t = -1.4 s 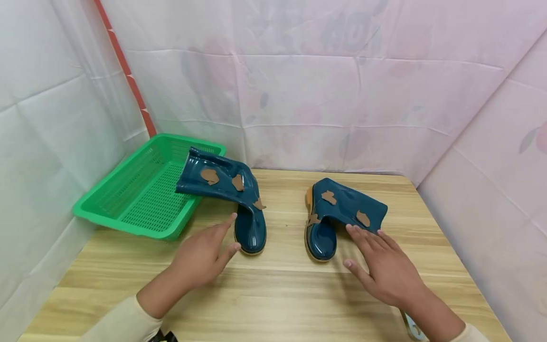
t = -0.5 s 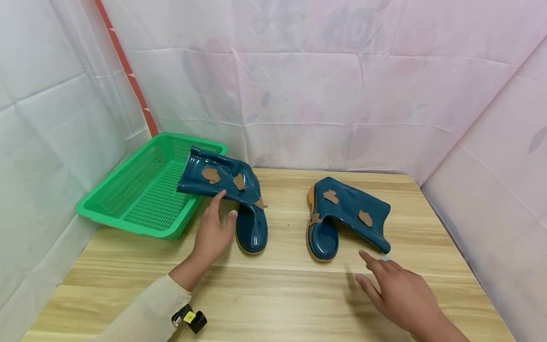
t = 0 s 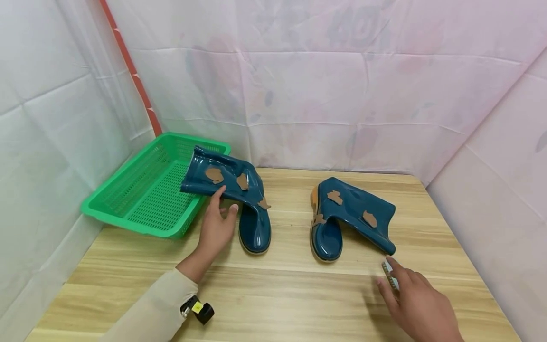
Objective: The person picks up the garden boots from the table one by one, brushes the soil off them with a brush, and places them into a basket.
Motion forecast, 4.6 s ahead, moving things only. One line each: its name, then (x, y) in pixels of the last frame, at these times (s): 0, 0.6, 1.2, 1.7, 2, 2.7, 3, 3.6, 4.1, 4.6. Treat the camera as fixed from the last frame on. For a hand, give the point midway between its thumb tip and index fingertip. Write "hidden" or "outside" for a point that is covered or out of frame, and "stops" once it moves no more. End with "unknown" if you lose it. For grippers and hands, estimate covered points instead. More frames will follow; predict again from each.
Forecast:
dark teal rubber boot: (236, 189) (236, 189) (235, 189) (235, 189) (236, 190) (236, 192) (245, 195) (270, 214) stops
light blue brush: (394, 280) (401, 283) (400, 283) (398, 281) (399, 281) (398, 279) (396, 277) (387, 274) (338, 267) (312, 262)
brown soil clump: (264, 203) (264, 203) (264, 203) (263, 204) (264, 205) (260, 212) (259, 222) (253, 254) stops
brown soil clump: (243, 181) (243, 181) (242, 181) (242, 182) (242, 182) (244, 185) (254, 190) (277, 224) stops
left hand: (234, 196) (235, 193) (237, 190) (232, 186) (233, 186) (232, 186) (241, 188) (262, 212) (265, 218) (265, 218)
right hand: (391, 274) (410, 281) (411, 291) (409, 291) (411, 289) (410, 286) (409, 284) (398, 282) (348, 272) (322, 268)

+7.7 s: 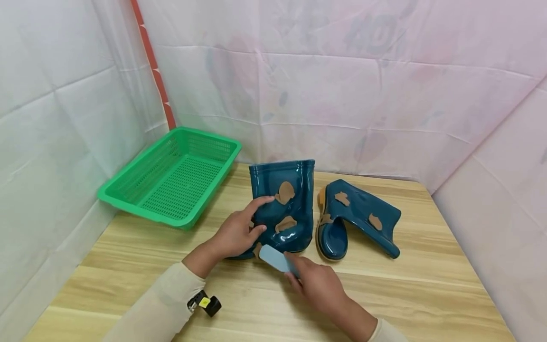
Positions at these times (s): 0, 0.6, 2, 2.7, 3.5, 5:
light blue brush: (282, 263) (284, 256) (274, 268) (271, 265) (272, 264) (281, 265)
right hand: (291, 266) (291, 263) (282, 272) (280, 269) (281, 268) (290, 269)

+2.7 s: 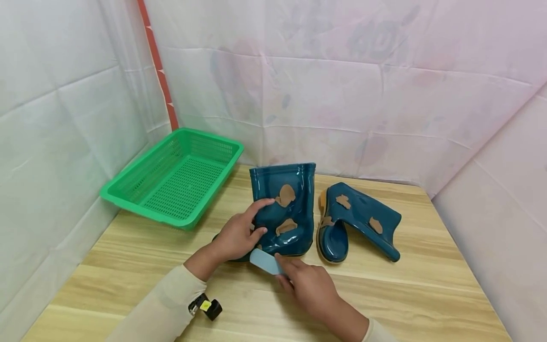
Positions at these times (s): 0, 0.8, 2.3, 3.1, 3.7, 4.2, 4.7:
light blue brush: (272, 266) (273, 265) (282, 266) (295, 252) (298, 255) (292, 254) (291, 254)
right hand: (281, 270) (281, 269) (290, 270) (304, 258) (307, 260) (301, 257) (300, 258)

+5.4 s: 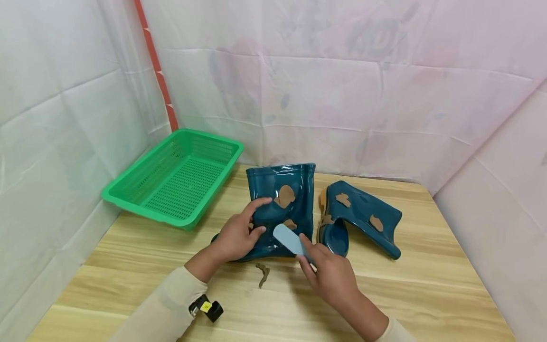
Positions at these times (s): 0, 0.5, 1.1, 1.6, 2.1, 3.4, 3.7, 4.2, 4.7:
light blue brush: (295, 245) (296, 244) (301, 245) (306, 235) (303, 241) (303, 242) (308, 236) (307, 236) (303, 240)
brown soil clump: (289, 224) (290, 224) (289, 224) (284, 229) (282, 229) (282, 229) (284, 229) (284, 229) (281, 232)
right hand: (304, 252) (304, 251) (309, 248) (313, 242) stops

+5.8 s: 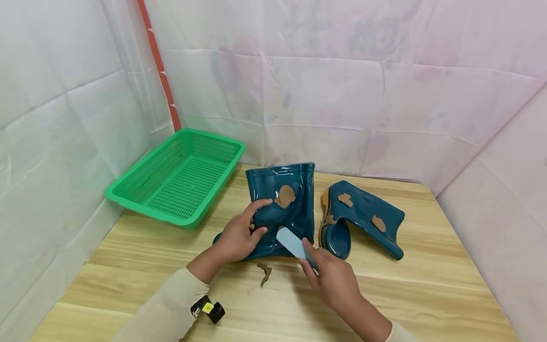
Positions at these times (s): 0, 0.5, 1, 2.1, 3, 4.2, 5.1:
light blue brush: (297, 248) (294, 248) (294, 250) (293, 257) (310, 242) (304, 218) (304, 210)
brown soil clump: (280, 229) (276, 237) (272, 245) (277, 268) stops
right hand: (308, 251) (306, 253) (303, 255) (303, 262) (319, 246) (315, 222) (315, 218)

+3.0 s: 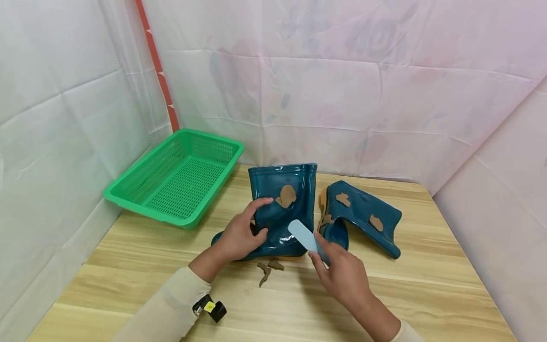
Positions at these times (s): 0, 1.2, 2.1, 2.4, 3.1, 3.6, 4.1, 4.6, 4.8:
light blue brush: (309, 241) (302, 218) (303, 210) (296, 229) (298, 228) (302, 218) (304, 225) (299, 225) (302, 230)
right hand: (318, 245) (313, 222) (313, 217) (305, 235) (308, 235) (313, 224) (315, 231) (310, 231) (313, 235)

